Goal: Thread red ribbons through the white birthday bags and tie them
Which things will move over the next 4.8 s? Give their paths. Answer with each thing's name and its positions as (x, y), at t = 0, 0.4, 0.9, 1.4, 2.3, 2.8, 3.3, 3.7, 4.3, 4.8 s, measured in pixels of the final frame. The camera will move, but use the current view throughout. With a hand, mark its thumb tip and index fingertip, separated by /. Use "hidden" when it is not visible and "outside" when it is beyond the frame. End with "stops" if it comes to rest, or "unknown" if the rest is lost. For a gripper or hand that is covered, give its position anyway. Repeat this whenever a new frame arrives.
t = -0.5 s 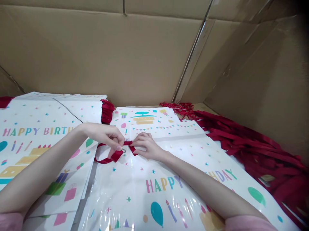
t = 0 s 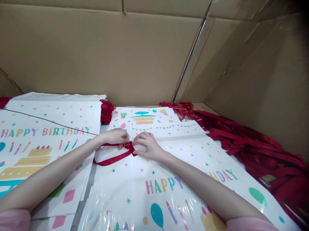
red ribbon: (121, 153) (125, 153) (128, 151) (127, 151) (121, 149) (120, 149) (119, 145) (122, 145) (123, 146) (125, 145)
thin black threading wire: (65, 126) (69, 128) (83, 134) (80, 137) (85, 139) (88, 138) (100, 135) (89, 137) (87, 141) hidden
left hand: (128, 141)/(125, 146) (129, 142)/(125, 146) (130, 143)/(127, 142) (124, 140)/(124, 142) (120, 142)/(121, 142) (120, 141)/(120, 141) (115, 138)/(113, 140) (127, 139)/(127, 141) stops
right hand: (133, 153)/(133, 146) (133, 154)/(133, 142) (133, 154)/(132, 144) (133, 153)/(130, 145) (133, 153)/(129, 144) (134, 152)/(129, 144) (134, 152)/(129, 145) (134, 153)/(129, 143) (135, 153)/(131, 141) (134, 154)/(132, 138)

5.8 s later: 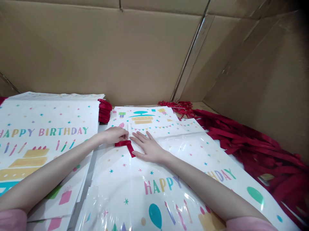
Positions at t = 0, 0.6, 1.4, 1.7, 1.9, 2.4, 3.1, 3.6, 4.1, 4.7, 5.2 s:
white Happy Birthday bag: (183, 183) (183, 183) (183, 183) (183, 183) (183, 183) (179, 186) (162, 187) (160, 182) (159, 181) (160, 182) (161, 184)
red ribbon: (127, 144) (126, 144) (128, 145) (128, 145) (129, 145) (123, 148) (108, 152) (108, 152) (108, 152) stops
thin black threading wire: hidden hidden hidden hidden hidden hidden hidden hidden (206, 140) (256, 124) outside
left hand: (122, 139)/(123, 141) (111, 141)/(113, 142) (120, 137)/(124, 140) (126, 136)/(127, 138) (127, 137)/(127, 138) (120, 139)/(125, 129) (110, 154)/(117, 133) (109, 153)/(121, 139) (108, 151)/(120, 144) stops

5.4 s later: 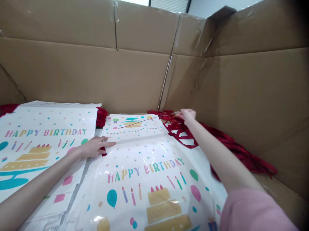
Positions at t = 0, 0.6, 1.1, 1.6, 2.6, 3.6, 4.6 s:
thin black threading wire: (145, 120) (135, 128) stops
left hand: (103, 149)/(115, 143) (103, 149)/(114, 143) (103, 149)/(114, 143) (105, 149)/(113, 142) (104, 149)/(114, 142) (104, 149)/(114, 139) (105, 151)/(112, 135)
right hand: (181, 111)/(182, 110) (169, 130)/(172, 131) (171, 133)/(173, 133) (172, 134)/(173, 133) (171, 132)/(173, 131) (173, 131)/(176, 130) (172, 132)/(177, 130)

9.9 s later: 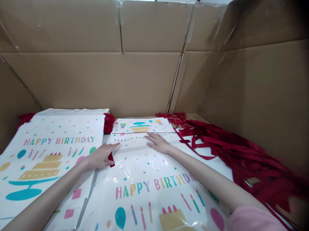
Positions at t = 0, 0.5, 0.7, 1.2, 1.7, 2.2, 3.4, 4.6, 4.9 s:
right hand: (149, 144)/(146, 138) (181, 136)/(183, 140) (181, 137)/(184, 141) (188, 137)/(192, 140) (189, 138)/(190, 139) (187, 138)/(190, 139) (115, 158)/(109, 158) stops

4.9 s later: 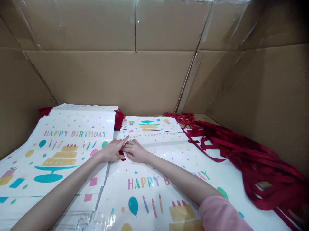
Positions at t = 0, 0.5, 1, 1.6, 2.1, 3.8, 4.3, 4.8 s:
white Happy Birthday bag: (165, 184) (164, 184) (164, 181) (165, 184) (171, 194) (201, 124) (96, 122) (59, 122)
red ribbon: (122, 155) (122, 154) (121, 154) (121, 155) (120, 160) (68, 80) (4, 81) outside
left hand: (123, 156)/(129, 136) (123, 157)/(130, 137) (131, 138)/(131, 136) (130, 131)/(130, 132) (127, 136)/(128, 140) unknown
right hand: (127, 153)/(120, 152) (127, 151)/(121, 150) (162, 134)/(159, 131) (170, 130)/(169, 128) (187, 132)/(185, 135) unknown

